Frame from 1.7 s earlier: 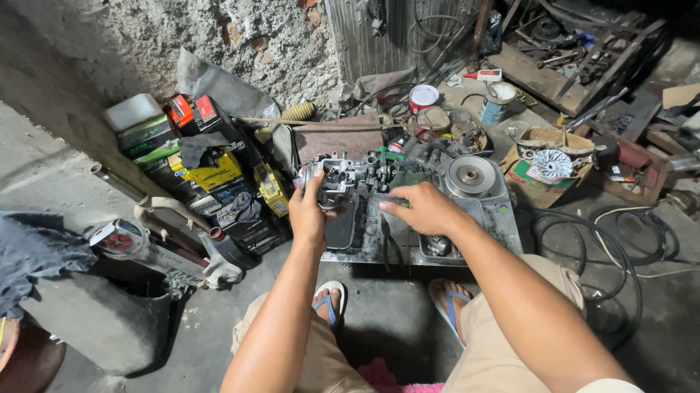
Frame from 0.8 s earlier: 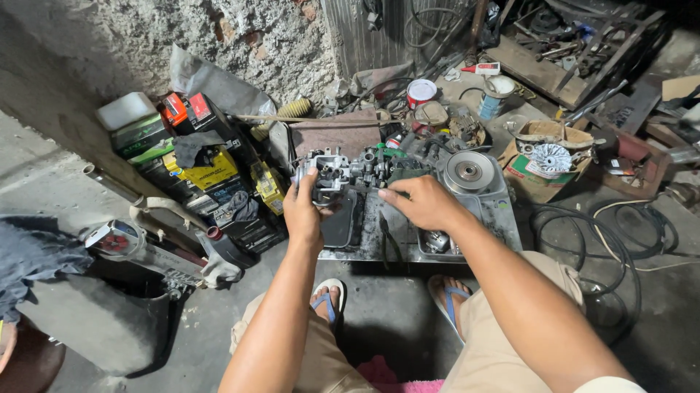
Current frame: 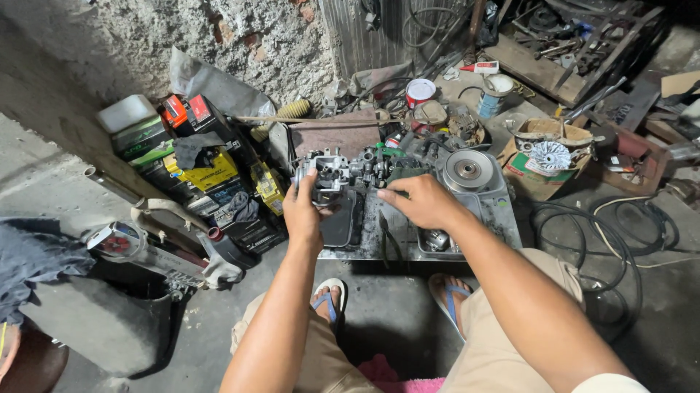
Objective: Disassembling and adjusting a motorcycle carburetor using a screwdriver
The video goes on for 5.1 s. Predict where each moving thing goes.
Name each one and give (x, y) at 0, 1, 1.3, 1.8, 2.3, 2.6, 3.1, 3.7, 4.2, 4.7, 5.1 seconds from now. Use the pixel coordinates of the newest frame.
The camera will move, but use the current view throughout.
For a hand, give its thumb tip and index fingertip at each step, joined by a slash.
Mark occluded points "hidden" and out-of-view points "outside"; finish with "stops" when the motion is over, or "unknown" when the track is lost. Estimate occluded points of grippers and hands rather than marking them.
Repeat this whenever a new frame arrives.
left hand: (311, 173)/(311, 180) (321, 173)/(318, 180) (322, 172)/(318, 180) (323, 171)/(319, 180) (323, 172)/(320, 180) (324, 173)/(321, 180) (323, 173)/(320, 181) (314, 172)/(318, 180) (318, 170)/(322, 177) (319, 164)/(326, 172) (319, 166)/(326, 174)

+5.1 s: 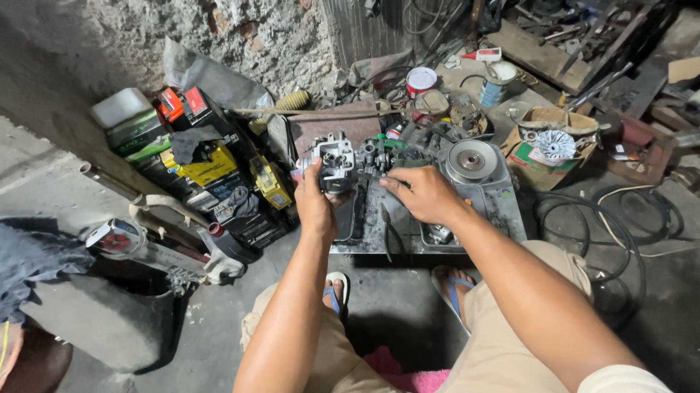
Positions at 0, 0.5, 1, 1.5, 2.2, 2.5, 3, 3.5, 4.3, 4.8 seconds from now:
silver metal carburetor: (332, 164) (331, 165) (324, 160) (315, 165) (326, 165) (339, 169) (330, 165) (334, 166) (323, 166) (327, 163)
slim green-handled hand tool: (388, 179) (387, 179) (384, 174) (387, 174) (384, 168) (388, 169) (394, 166) (388, 172) (381, 175) (385, 170)
left hand: (319, 156)/(326, 163) (315, 159)/(319, 165) (307, 157)/(316, 162) (291, 160)/(308, 164) (309, 157)/(320, 165) (323, 164)/(327, 172) (314, 159)/(321, 168) (320, 162)/(325, 171) (309, 156)/(315, 167) (312, 154)/(319, 165)
right hand: (388, 181)/(386, 187) (388, 183)/(386, 187) (383, 175)/(382, 180) (388, 174)/(390, 178) (389, 174)/(394, 168) (388, 174)/(396, 167) (395, 173)/(404, 164) (387, 173)/(393, 170) (382, 182)/(380, 176) (384, 175)/(381, 171)

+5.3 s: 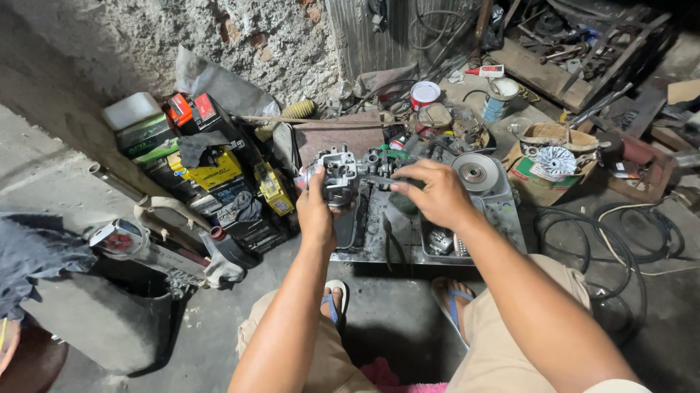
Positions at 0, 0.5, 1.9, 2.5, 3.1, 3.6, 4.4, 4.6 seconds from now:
right hand: (396, 189)/(393, 180) (400, 187)/(399, 176) (390, 193)/(388, 182) (403, 183)/(403, 173) (400, 185)/(401, 175) (401, 185)/(406, 174) (394, 196)/(401, 195) (394, 198)/(402, 197)

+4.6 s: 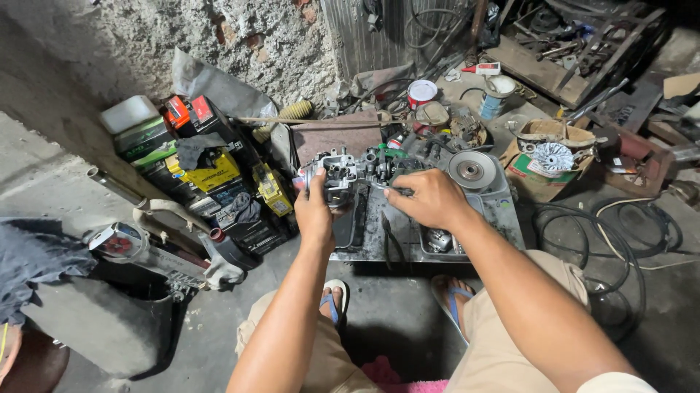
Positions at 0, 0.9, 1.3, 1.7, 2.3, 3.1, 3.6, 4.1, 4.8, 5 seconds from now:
silver metal carburetor: (335, 176) (338, 176) (339, 176) (337, 174) (333, 176) (324, 171) (321, 173) (318, 173) (324, 176) (325, 173)
left hand: (322, 169)/(323, 180) (327, 166)/(334, 180) (327, 166)/(333, 179) (326, 165)/(332, 178) (320, 164)/(327, 178) (307, 165)/(319, 177) (306, 165)/(315, 174) (302, 167)/(312, 177) (311, 166)/(313, 172) (314, 164)/(310, 166)

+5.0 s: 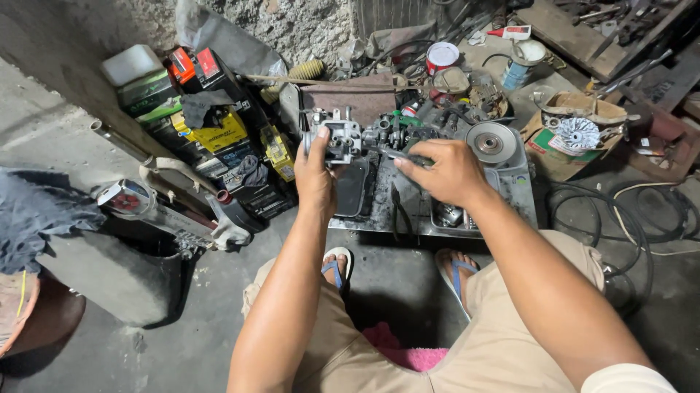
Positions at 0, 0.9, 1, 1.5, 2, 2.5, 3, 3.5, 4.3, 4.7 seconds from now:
silver metal carburetor: (337, 139) (347, 144) (348, 147) (346, 149) (329, 146) (335, 148) (332, 147) (314, 143) stops
slim green-handled hand tool: (404, 156) (407, 153) (408, 153) (404, 154) (415, 132) (393, 139) (395, 141) (386, 163) (376, 193) (379, 193)
left hand: (326, 129)/(322, 131) (353, 147)/(327, 131) (356, 148)/(329, 130) (350, 138)/(327, 123) (310, 126)/(310, 137) (320, 129)/(318, 141) (317, 126)/(308, 139) (302, 127)/(293, 137) (320, 130)/(298, 140) (312, 129)/(297, 142)
right hand: (404, 164)/(412, 162) (405, 160)/(416, 157) (404, 159)/(416, 156) (403, 162)/(411, 156) (421, 134)/(425, 132) (406, 145)/(405, 134) (406, 148)/(403, 140) (397, 175)/(394, 162) (388, 199)/(398, 195) (390, 198)/(398, 198)

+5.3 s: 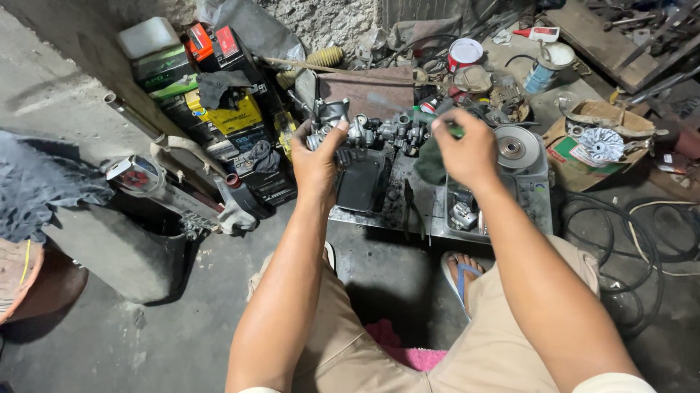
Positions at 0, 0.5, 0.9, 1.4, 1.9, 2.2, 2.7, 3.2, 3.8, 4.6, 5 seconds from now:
silver metal carburetor: (334, 133) (347, 141) (351, 137) (348, 137) (354, 139) (364, 146) (362, 145) (359, 143) (360, 143) (351, 137) (358, 142)
slim green-handled hand tool: (421, 116) (406, 134) (419, 129) (419, 126) (419, 127) (410, 134) stops
left hand: (347, 121)/(311, 122) (375, 142)/(325, 118) (372, 130)/(328, 117) (355, 127)/(323, 122) (360, 128)/(334, 127) (369, 137)/(341, 129) (360, 134)/(346, 132) (352, 129)/(341, 129) (350, 130)/(344, 132) (331, 126)/(335, 133) (342, 129)/(340, 136)
right hand: (438, 128)/(438, 123) (417, 141)/(429, 137) (433, 136)/(445, 132) (432, 131)/(445, 129) (430, 133)/(442, 132) (419, 139)/(431, 138) (417, 139)/(427, 138) (421, 137)/(431, 136) (423, 138)/(431, 138) stops

